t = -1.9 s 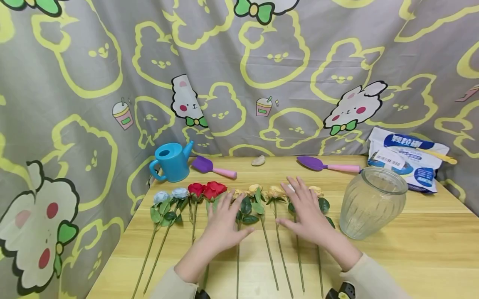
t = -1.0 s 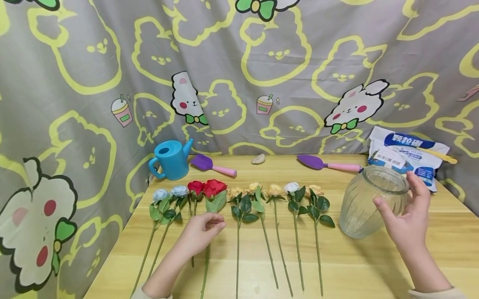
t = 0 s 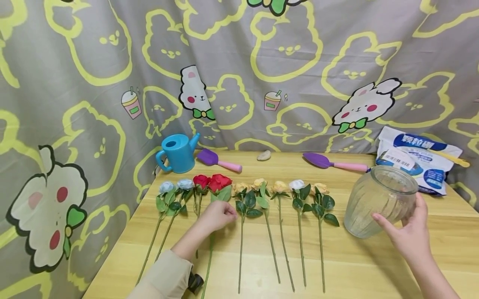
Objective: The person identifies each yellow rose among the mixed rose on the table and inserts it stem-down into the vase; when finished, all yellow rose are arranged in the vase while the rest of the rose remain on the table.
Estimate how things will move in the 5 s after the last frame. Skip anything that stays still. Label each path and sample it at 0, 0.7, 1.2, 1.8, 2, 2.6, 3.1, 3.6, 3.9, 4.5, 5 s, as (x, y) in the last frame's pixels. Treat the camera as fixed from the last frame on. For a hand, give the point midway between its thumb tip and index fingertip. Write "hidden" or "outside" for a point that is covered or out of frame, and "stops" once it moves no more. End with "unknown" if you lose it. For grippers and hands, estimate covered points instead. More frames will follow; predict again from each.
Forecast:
yellow rose with dark leaves: (243, 215) (243, 216) (243, 211) (282, 173) (315, 166) (369, 107) (378, 145) (374, 165) (376, 171) (379, 175) (377, 176)
left hand: (236, 219) (244, 226) (243, 221) (281, 185) (313, 173) (373, 117) (383, 148) (383, 165) (387, 165) (381, 166) (286, 173)

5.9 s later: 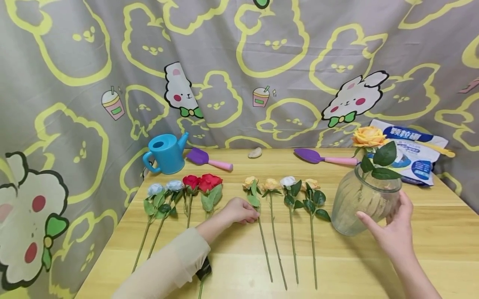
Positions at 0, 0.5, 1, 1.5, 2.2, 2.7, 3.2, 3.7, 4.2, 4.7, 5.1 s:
yellow rose with pale leaves: (257, 212) (258, 211) (256, 206) (269, 165) (319, 103) (342, 133) (354, 151) (358, 165) (361, 168) stops
left hand: (259, 218) (262, 219) (258, 208) (276, 173) (327, 107) (349, 137) (361, 158) (358, 151) (358, 157) (341, 160) (281, 163)

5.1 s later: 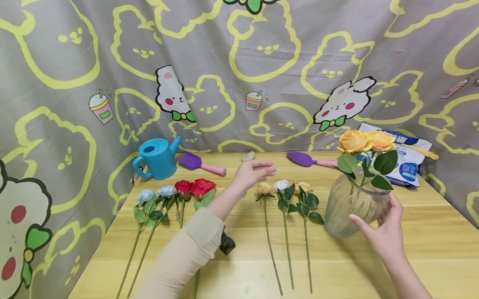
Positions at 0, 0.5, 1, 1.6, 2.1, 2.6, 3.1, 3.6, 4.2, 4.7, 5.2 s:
yellow rose with nearly bare stem: (266, 217) (266, 217) (266, 217) (271, 217) (265, 212) (267, 176) (289, 119) (325, 129) (351, 165) (352, 175) (351, 173)
left hand: (275, 167) (258, 207) (268, 215) (272, 218) (265, 210) (270, 175) (293, 119) (323, 124) (354, 162) stops

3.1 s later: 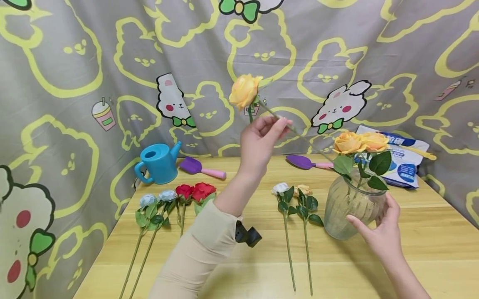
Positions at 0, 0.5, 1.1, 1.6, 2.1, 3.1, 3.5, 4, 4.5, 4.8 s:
yellow rose with nearly bare stem: (281, 121) (316, 130) (345, 165) (348, 176) stops
yellow rose with dark leaves: (305, 218) (305, 218) (305, 218) (305, 218) (305, 218) (305, 218) (305, 218) (311, 219) (318, 224) (312, 224)
left hand: (288, 122) (317, 127) (349, 162) (350, 161) (348, 161) (305, 222) (306, 220) (312, 218) (319, 219) (315, 221)

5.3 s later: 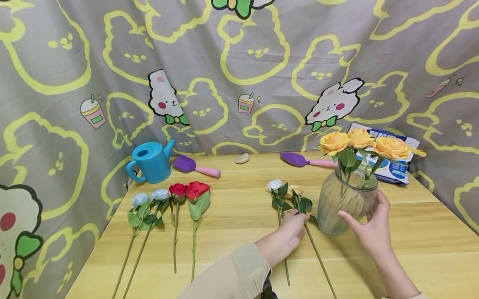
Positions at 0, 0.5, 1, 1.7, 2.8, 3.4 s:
yellow rose with dark leaves: (304, 219) (306, 217) (307, 202) (313, 118) (347, 175) (351, 178)
left hand: (305, 215) (308, 215) (310, 199) (313, 106) (349, 159) (351, 165)

